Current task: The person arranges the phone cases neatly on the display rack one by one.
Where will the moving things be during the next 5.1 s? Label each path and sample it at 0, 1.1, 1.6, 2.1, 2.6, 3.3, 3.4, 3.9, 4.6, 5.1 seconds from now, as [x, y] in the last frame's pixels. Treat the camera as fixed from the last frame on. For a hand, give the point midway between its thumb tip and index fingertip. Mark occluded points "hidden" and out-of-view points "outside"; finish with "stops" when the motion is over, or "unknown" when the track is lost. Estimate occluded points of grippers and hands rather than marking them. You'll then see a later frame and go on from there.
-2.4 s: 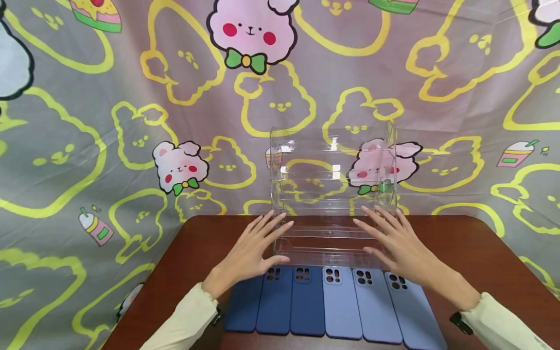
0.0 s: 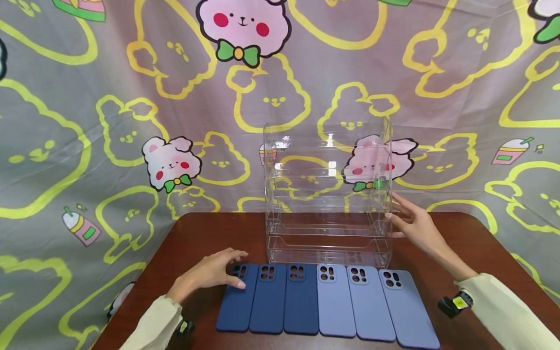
dark blue phone case: [238, 297] [235, 282] [236, 273] [240, 272] [243, 236] [264, 182] [266, 178] [268, 155] [283, 139] [285, 129]
left hand: [247, 271] [230, 256] [229, 247] [232, 250] [229, 223] [248, 172] [251, 168] [252, 145] [268, 128] [271, 118]

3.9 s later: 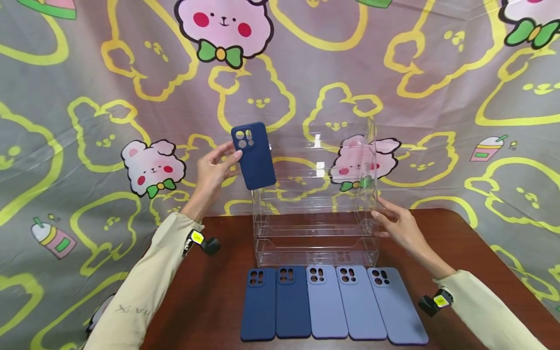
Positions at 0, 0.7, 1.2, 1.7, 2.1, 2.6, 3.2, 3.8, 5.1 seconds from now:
dark blue phone case: [254, 157] [268, 140] [271, 130] [272, 136] [274, 144] [275, 145] [271, 146] stops
left hand: [237, 146] [253, 129] [256, 119] [258, 124] [261, 132] [261, 132] [261, 127] [251, 131] [238, 187]

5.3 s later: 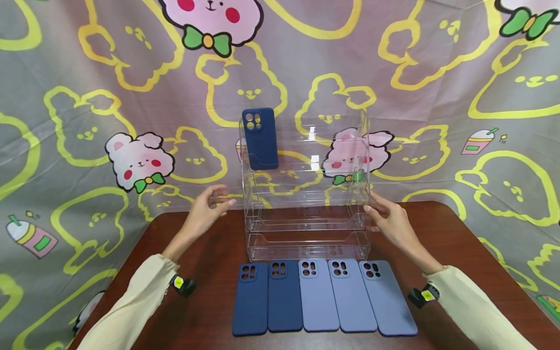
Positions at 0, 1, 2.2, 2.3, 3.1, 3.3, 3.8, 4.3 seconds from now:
dark blue phone case: [251, 298] [251, 298] [249, 296] [247, 293] [250, 261] [249, 249] [272, 202] [283, 149]
left hand: [230, 194] [246, 275] [241, 269] [240, 264] [237, 231] [236, 220] [256, 173] [266, 121]

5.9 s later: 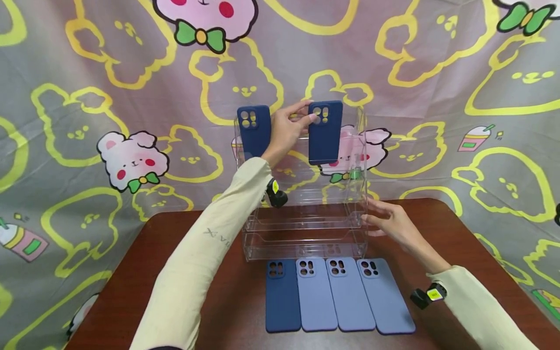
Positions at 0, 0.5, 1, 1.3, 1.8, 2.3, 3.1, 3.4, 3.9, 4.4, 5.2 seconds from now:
left hand: [315, 107] [315, 106] [315, 108] [308, 109] [299, 118] [279, 132] [251, 166] [250, 177] [254, 205] [264, 233] [279, 273]

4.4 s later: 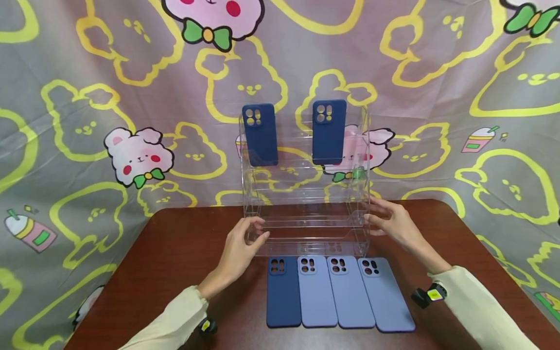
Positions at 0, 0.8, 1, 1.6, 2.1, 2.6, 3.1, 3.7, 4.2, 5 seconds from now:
dark blue phone case: [283, 291] [283, 291] [283, 291] [282, 297] [280, 306] [282, 297] [281, 280] [273, 225] [266, 173] [257, 145]
left hand: [267, 230] [281, 270] [281, 272] [280, 282] [272, 279] [271, 267] [272, 249] [259, 197] [251, 146] [243, 119]

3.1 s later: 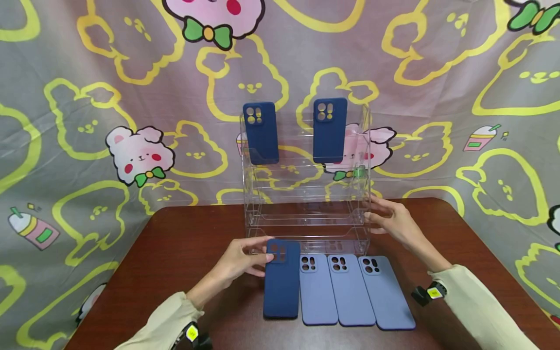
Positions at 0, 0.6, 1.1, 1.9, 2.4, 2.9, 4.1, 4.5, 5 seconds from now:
dark blue phone case: [282, 278] [274, 224] [267, 172] [258, 144] [262, 159] [264, 165] stops
left hand: [273, 248] [260, 195] [251, 145] [244, 118] [248, 135] [251, 141] [246, 145] [247, 146] [244, 152]

